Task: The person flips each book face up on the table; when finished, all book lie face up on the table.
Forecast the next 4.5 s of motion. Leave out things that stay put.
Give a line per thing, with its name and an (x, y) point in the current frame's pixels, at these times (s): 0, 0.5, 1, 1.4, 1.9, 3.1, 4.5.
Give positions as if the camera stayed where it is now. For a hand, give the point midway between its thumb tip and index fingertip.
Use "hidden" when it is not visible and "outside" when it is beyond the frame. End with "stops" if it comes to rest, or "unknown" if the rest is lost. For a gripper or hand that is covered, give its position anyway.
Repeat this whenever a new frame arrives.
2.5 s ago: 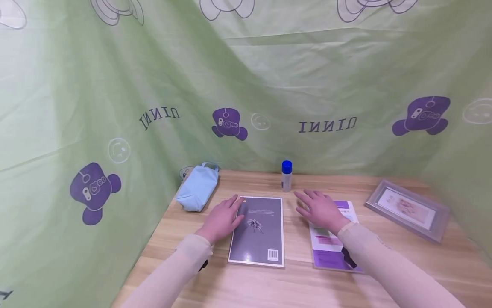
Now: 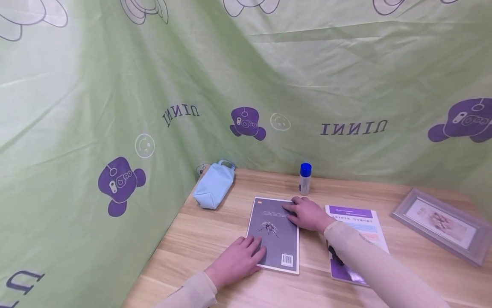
BK book with gray back cover: (274, 234) (274, 234) (273, 234) (273, 234) (271, 231) (269, 230) (267, 223)
left hand: (264, 260) (264, 258) (263, 259) (263, 257) (259, 253) (252, 249) (244, 236)

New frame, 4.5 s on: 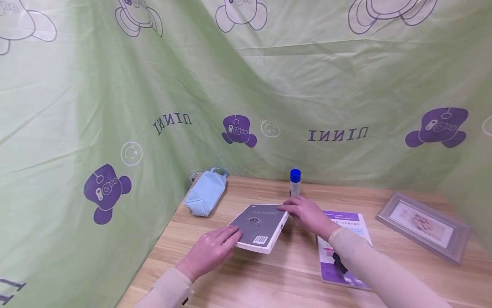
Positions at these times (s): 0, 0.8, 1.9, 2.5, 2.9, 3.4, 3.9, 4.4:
BK book with gray back cover: (259, 226) (257, 220) (255, 211) (251, 206) stops
left hand: (237, 240) (229, 231) (224, 219) (218, 209) (218, 207) (217, 206) stops
right hand: (284, 212) (284, 208) (284, 204) (285, 199) stops

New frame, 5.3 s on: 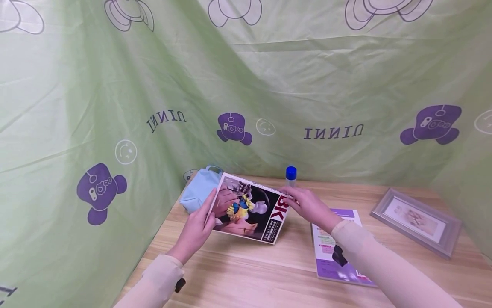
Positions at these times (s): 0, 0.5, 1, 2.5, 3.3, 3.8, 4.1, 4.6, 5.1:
BK book with gray back cover: (248, 209) (250, 212) (250, 216) (253, 224) (254, 230) stops
left hand: (214, 202) (215, 206) (216, 208) (222, 215) (223, 220) (224, 223) stops
right hand: (281, 196) (280, 198) (280, 203) (274, 215) (273, 221) stops

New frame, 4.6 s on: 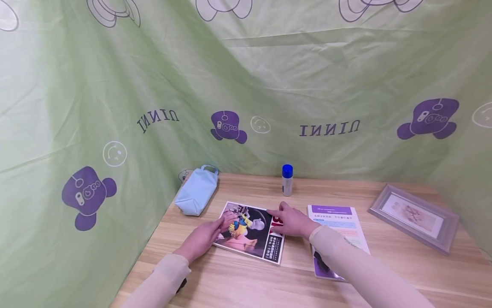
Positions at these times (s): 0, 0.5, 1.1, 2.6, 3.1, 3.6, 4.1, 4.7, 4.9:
left hand: (222, 225) (222, 226) (226, 212) (227, 212) (225, 215) (223, 219) (221, 224) (221, 228) (221, 228)
right hand: (269, 222) (269, 222) (268, 236) (268, 244) (270, 240) (272, 236) (273, 229) (273, 225) (273, 223)

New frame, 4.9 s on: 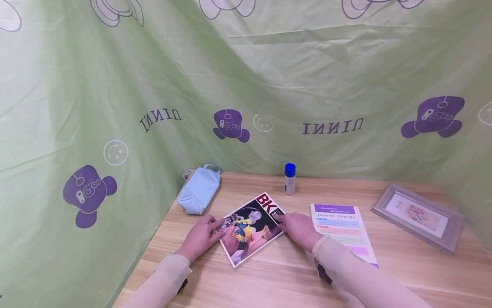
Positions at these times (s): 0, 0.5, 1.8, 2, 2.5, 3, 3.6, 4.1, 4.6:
left hand: (223, 228) (226, 230) (232, 239) (233, 240) (234, 242) (234, 243) (236, 241) (255, 240) (307, 246)
right hand: (276, 223) (276, 218) (274, 207) (272, 206) (269, 204) (268, 202) (269, 205) (293, 212) (340, 212)

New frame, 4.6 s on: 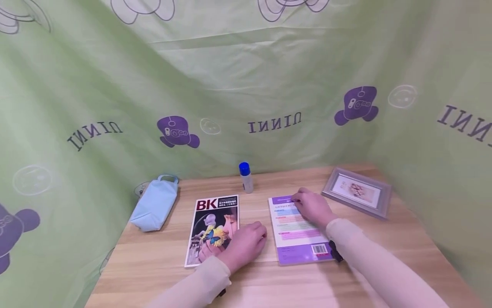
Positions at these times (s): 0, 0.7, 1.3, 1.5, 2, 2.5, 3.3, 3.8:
left hand: (266, 240) (295, 257) (296, 259) (295, 260) (293, 256) (295, 251) (291, 251) (293, 255)
right hand: (294, 202) (304, 199) (302, 200) (302, 200) (301, 200) (304, 201) stops

